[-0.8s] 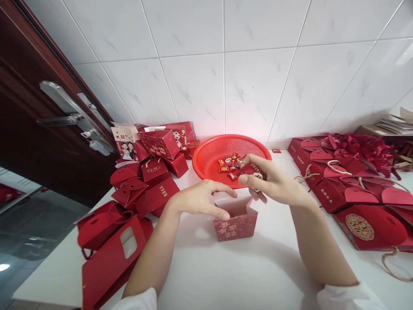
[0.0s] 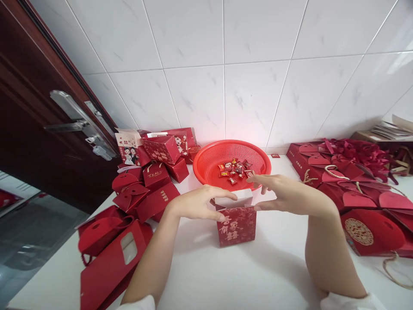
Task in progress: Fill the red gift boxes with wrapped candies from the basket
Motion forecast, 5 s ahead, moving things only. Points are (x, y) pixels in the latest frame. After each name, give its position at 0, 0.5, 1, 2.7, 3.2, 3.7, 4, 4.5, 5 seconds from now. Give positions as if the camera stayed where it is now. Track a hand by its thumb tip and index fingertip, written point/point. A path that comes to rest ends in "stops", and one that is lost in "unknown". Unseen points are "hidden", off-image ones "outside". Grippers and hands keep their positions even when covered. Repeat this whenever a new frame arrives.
red floral gift bag with gold characters: (236, 225) (236, 202) (246, 201) outside stops
red plastic basket: (232, 165) (232, 165) (232, 165) (232, 165) (233, 169) (233, 160) (234, 155) (238, 151) (239, 157)
left hand: (228, 220)/(239, 201) (223, 179)/(226, 168) (223, 179)/(227, 177) (233, 183)/(236, 184) (232, 194)/(231, 205) (236, 190)/(233, 183) (235, 184)/(231, 181) (237, 181)/(233, 177) (229, 182)/(232, 184)
right hand: (252, 205)/(245, 186) (252, 176)/(255, 174) (251, 168)/(255, 174) (410, 161)/outside (270, 178)/(268, 180) (240, 187)/(239, 186) (237, 181)/(235, 181) (236, 179)/(234, 177) (241, 187)/(241, 181)

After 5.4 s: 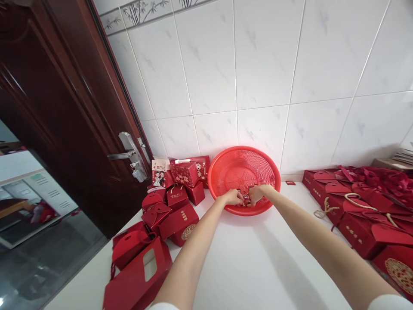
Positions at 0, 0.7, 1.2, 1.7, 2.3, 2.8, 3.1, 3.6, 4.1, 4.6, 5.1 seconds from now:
red gift box with rounded flaps and gold emblem: (180, 224) (180, 224) (180, 224) (180, 224) (180, 224) (180, 224) (180, 224) (186, 222) (236, 240) (246, 233) (249, 251)
left hand: (241, 203)/(245, 205) (243, 196)/(240, 186) (247, 198)/(243, 192) (239, 196)/(240, 187) (243, 197)/(249, 196) (232, 197)/(235, 197) (166, 232)/(171, 206) (174, 233)/(187, 214) (231, 216)/(240, 218) (257, 208)/(254, 205) (253, 220)/(249, 217)
right hand: (254, 210)/(255, 204) (249, 203)/(248, 205) (253, 193)/(250, 197) (250, 199)/(246, 199) (239, 233)/(236, 235) (243, 231)/(241, 234) (244, 232)/(241, 234) (246, 233)/(241, 234) (256, 218)/(249, 219) (257, 244)/(253, 215) (258, 245)/(254, 219)

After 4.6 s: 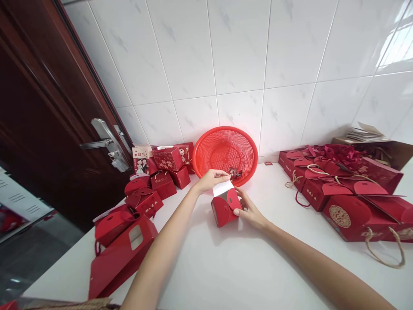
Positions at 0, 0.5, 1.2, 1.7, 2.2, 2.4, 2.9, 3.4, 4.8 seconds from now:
red plastic basket: (225, 157) (225, 157) (225, 157) (225, 157) (225, 165) (223, 166) (226, 157) (228, 158) (227, 153)
red gift box with rounded flaps and gold emblem: (226, 205) (227, 219) (227, 216) (221, 219) (233, 221) (232, 222) (232, 222) (231, 224) (230, 217)
left hand: (232, 180)/(231, 180) (230, 192)/(228, 192) (229, 191)/(226, 195) (225, 189)/(221, 196) (228, 201)/(232, 195) (229, 203)/(234, 196) (229, 203)/(235, 195) (228, 201)/(235, 196) (214, 222)/(229, 193)
right hand: (233, 209)/(231, 189) (232, 209)/(231, 191) (244, 204)/(238, 202) (240, 204)/(238, 205) (241, 175)/(237, 183) (236, 182)/(237, 187) (236, 176)/(238, 174) (250, 172)/(253, 172) unknown

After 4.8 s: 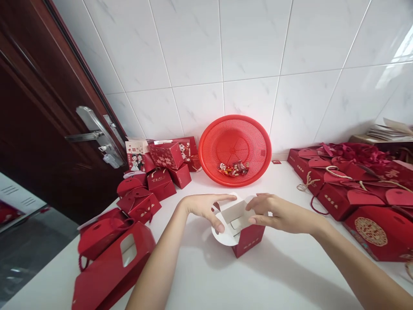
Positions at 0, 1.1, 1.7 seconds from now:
red gift box with rounded flaps and gold emblem: (239, 226) (239, 208) (240, 207)
left hand: (222, 234)/(236, 196) (224, 206)/(229, 182) (227, 169)/(228, 167)

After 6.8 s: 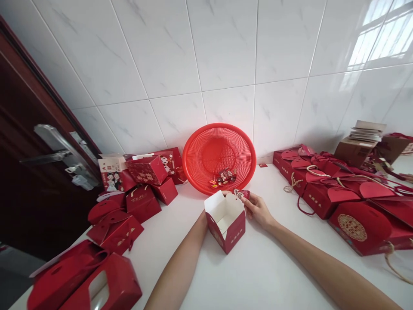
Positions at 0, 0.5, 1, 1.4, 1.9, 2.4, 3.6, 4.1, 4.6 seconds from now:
flat dark red candy packet: (242, 195) (240, 195) (240, 195) (241, 194) (242, 195) (243, 195) (252, 201) (250, 198) (245, 200)
small red and gold wrapped candies: hidden hidden hidden hidden hidden hidden (212, 177) (214, 180) (247, 205)
right hand: (240, 197)/(240, 200) (244, 192)/(243, 205) (241, 198)/(243, 195) (241, 196)/(245, 199) (242, 195)/(248, 203) (241, 195)/(248, 203) (250, 184)/(250, 194) (247, 191)/(249, 193) (243, 193)/(241, 195)

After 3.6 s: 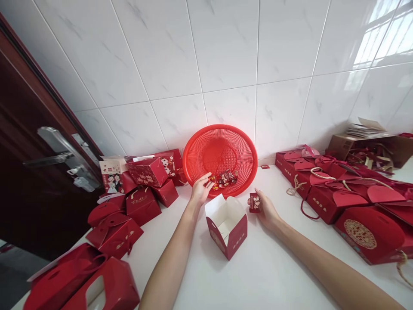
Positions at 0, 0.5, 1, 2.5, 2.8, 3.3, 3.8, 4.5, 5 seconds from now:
red gift box with rounded flaps and gold emblem: (227, 227) (227, 227) (227, 227) (233, 238) (236, 237) (233, 252) (238, 244) (230, 234) (230, 235)
flat dark red candy packet: (254, 203) (252, 200) (247, 203) (236, 186) (246, 196) (238, 214) (235, 225) hidden hidden
small red and gold wrapped candies: (212, 179) (214, 182) (249, 209) (220, 252) (220, 252) (220, 252) (220, 252) (220, 252) hidden
left hand: (208, 179)/(209, 173) (220, 182)/(217, 175) (248, 207)/(252, 192) (215, 229)/(226, 213) (216, 232)/(229, 208) (218, 236)/(240, 215) (220, 235)/(237, 219) (215, 224)/(228, 203) (223, 233)/(225, 216)
right hand: (252, 186)/(252, 196) (249, 193)/(250, 196) (245, 196)/(243, 197) (223, 190)/(228, 189) (238, 186)/(241, 190) (234, 219)/(236, 221) (232, 215)/(228, 216) (243, 220)/(248, 208) (240, 209)/(242, 206)

